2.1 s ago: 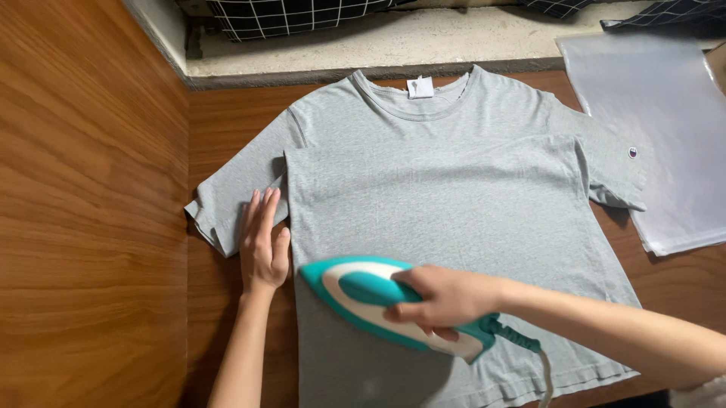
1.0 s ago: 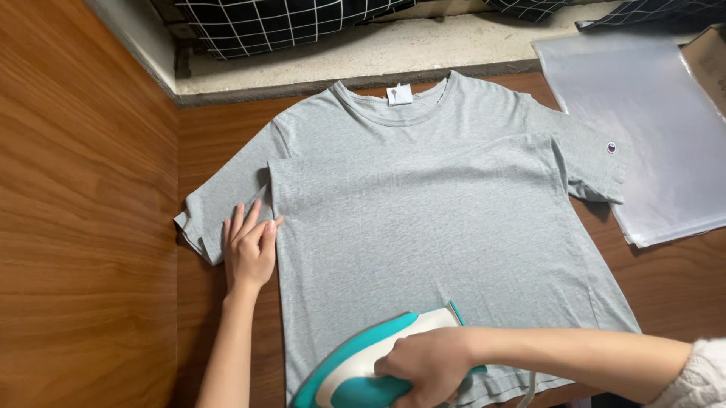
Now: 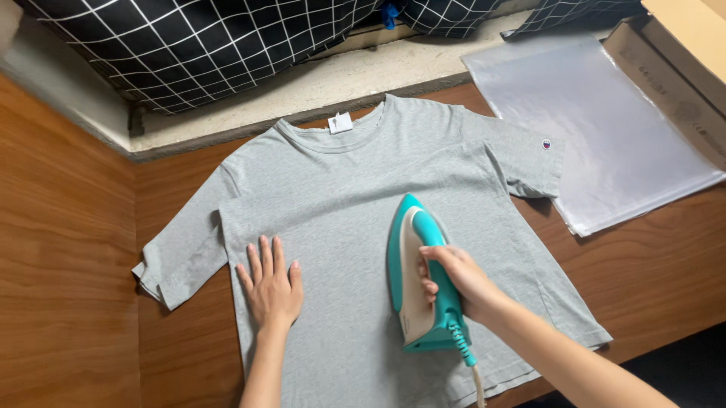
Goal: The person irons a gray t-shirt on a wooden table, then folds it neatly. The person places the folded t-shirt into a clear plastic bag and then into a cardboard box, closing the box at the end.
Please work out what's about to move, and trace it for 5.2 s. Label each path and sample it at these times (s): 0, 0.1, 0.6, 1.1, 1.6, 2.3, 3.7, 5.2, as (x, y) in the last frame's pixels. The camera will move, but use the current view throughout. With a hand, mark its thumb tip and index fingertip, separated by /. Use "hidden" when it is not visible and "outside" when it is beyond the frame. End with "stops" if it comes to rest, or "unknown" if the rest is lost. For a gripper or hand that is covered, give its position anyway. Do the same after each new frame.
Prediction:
teal and white iron: (424, 278) (449, 273) (496, 272) (400, 267) (423, 352) (522, 326) (571, 289) (415, 389)
left hand: (296, 265)/(278, 241) (296, 266)/(278, 241) (296, 265)/(279, 241) (311, 248)/(318, 226) (359, 272)/(356, 244) (406, 261)/(397, 231) (406, 261)/(396, 234) (285, 325)/(283, 294)
right hand: (417, 250)/(419, 265) (448, 242)/(448, 257) (498, 236)/(498, 251) (384, 258)/(398, 268) (426, 388)/(441, 370) (518, 291)/(532, 320) (583, 248)/(573, 261) outside

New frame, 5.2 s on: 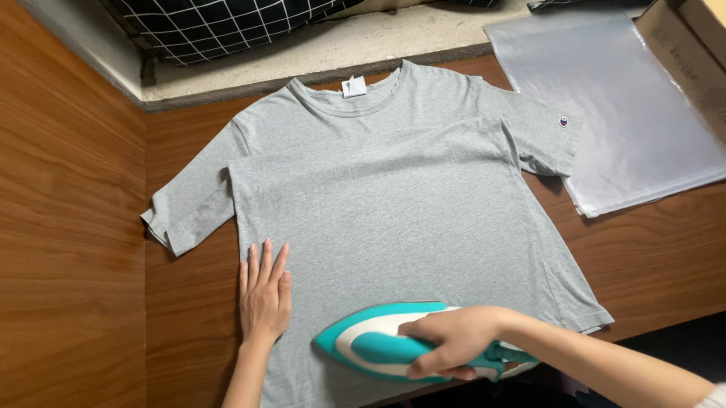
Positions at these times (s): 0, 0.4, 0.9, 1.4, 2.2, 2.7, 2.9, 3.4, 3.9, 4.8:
teal and white iron: (408, 342) (563, 299) (663, 304) outside (723, 254) (673, 246) stops
gray t-shirt: (388, 221) (388, 221) (388, 221) (388, 221) (388, 221) (388, 221) (383, 222) (388, 227) (392, 249) (402, 259)
left hand: (286, 274)/(286, 246) (289, 274)/(288, 247) (313, 251)/(301, 225) (379, 226)/(364, 198) (382, 226)/(365, 197) (339, 221)/(321, 195) (314, 218)/(295, 191) (321, 241)/(302, 213) (338, 302)/(315, 273) (346, 302)/(330, 271)
right hand: (412, 377)/(422, 362) (574, 279)/(581, 289) (700, 290)/(702, 312) outside outside (502, 193)/(493, 180) (464, 172)/(463, 146) (464, 200)/(464, 171) (487, 256)/(483, 226) (483, 253)/(477, 224)

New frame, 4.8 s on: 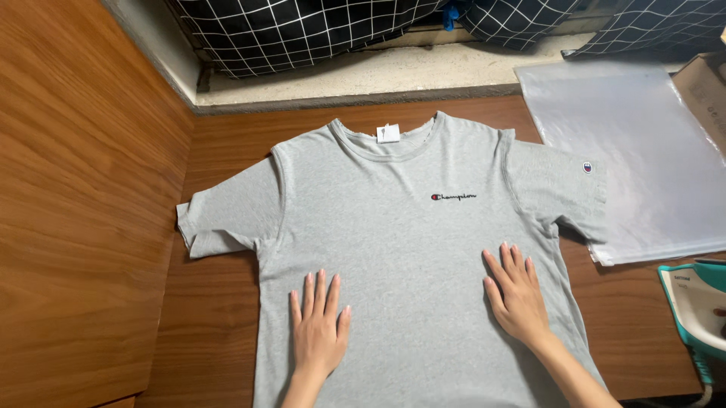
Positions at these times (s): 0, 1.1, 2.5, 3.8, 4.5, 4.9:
gray t-shirt: (408, 278) (409, 261) (407, 253) (412, 242) (422, 322) (425, 331)
left hand: (348, 310)/(336, 276) (184, 219)/(187, 261) (219, 197)/(222, 206) (296, 160)/(288, 164) (280, 292)/(278, 302) (283, 318)/(283, 331)
right hand: (489, 282)/(486, 253) (582, 203)/(613, 208) (531, 208)/(515, 215) (517, 137)/(508, 156) (555, 274)/(560, 280) (574, 285)/(577, 300)

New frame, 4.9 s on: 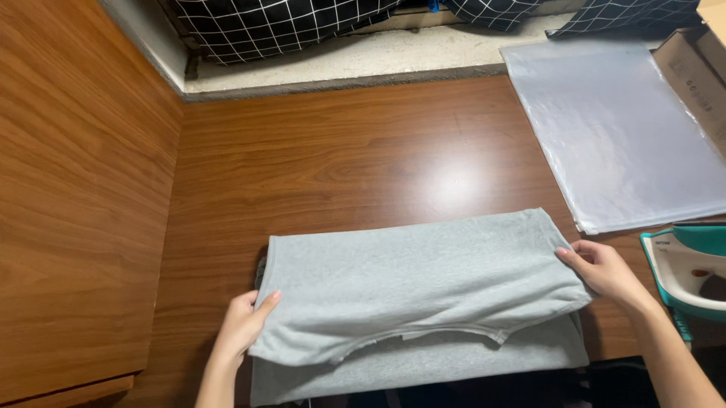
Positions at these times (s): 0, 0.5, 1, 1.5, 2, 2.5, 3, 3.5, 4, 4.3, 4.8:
gray t-shirt: (417, 304) (413, 309) (408, 285) (395, 226) (388, 187) (390, 180) (393, 188) (396, 194) (392, 196) (392, 204) (394, 203)
left hand: (278, 293)/(278, 307) (342, 288)/(329, 258) (344, 257)/(334, 226) (337, 172)/(327, 148) (333, 135)/(325, 113) (301, 150)/(295, 137) (282, 156)/(273, 164) (279, 160)/(283, 169) (282, 177)/(272, 184) (309, 189)/(285, 185) (273, 186)/(270, 196)
right hand: (559, 251)/(562, 266) (511, 272)/(503, 250) (471, 246)/(462, 221) (446, 162)/(439, 141) (437, 126)/(431, 107) (479, 121)/(480, 103) (503, 135)/(516, 138) (503, 128)/(510, 135) (517, 152)/(526, 140) (468, 206)/(438, 189) (481, 173)/(469, 159)

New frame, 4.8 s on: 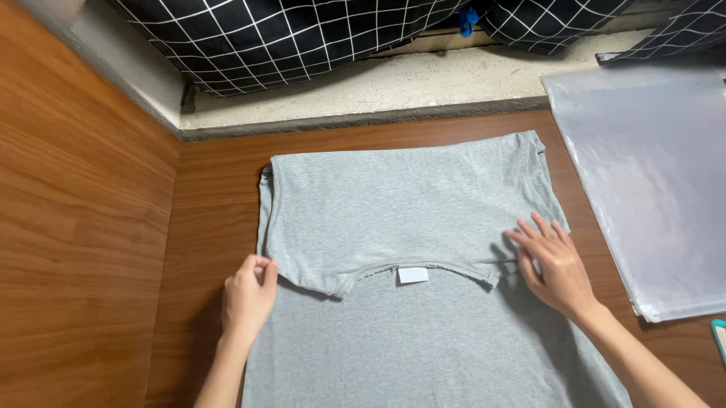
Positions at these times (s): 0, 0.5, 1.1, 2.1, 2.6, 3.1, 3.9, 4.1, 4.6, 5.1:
gray t-shirt: (414, 274) (413, 250) (405, 224) (423, 319) (427, 324) (449, 336) (425, 310) (427, 313) (416, 314) (413, 313)
left hand: (274, 262)/(272, 271) (284, 180)/(303, 149) (274, 133)/(265, 129) outside (380, 381)/(380, 337) (401, 396)/(413, 355) (382, 286)/(358, 279) (388, 285)/(381, 294) (342, 283)/(340, 291) (337, 243)/(333, 244)
right hand: (522, 252)/(508, 234) (507, 150)/(497, 129) (531, 111)/(537, 96) (600, 383)/(592, 366) (572, 313)/(605, 331) (616, 322)/(598, 304) (460, 269)/(452, 258) (479, 246)/(482, 228) (466, 246)/(476, 246) (466, 237)/(468, 241)

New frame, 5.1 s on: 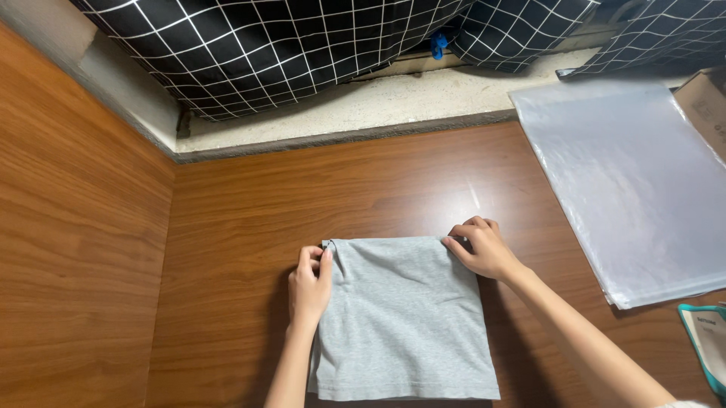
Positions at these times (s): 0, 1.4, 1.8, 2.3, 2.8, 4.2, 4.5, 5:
gray t-shirt: (403, 318) (411, 312) (408, 317) (386, 298) (290, 269) (280, 273) stops
clear plastic bag: (624, 189) (624, 189) (624, 189) (636, 193) (492, 210) (424, 205) stops
left hand: (326, 253)/(322, 255) (426, 309)/(416, 271) (505, 379)/(503, 332) (478, 337)/(472, 298) (376, 280)/(376, 275) (497, 331)/(499, 339) (504, 343)/(503, 348) (477, 321)/(475, 329)
right hand: (447, 242)/(450, 245) (496, 256)/(500, 228) (584, 257)/(594, 256) (582, 244)/(586, 245) (425, 236)/(431, 241) (504, 328)/(503, 349) (496, 323)/(506, 348) (501, 327)/(508, 349)

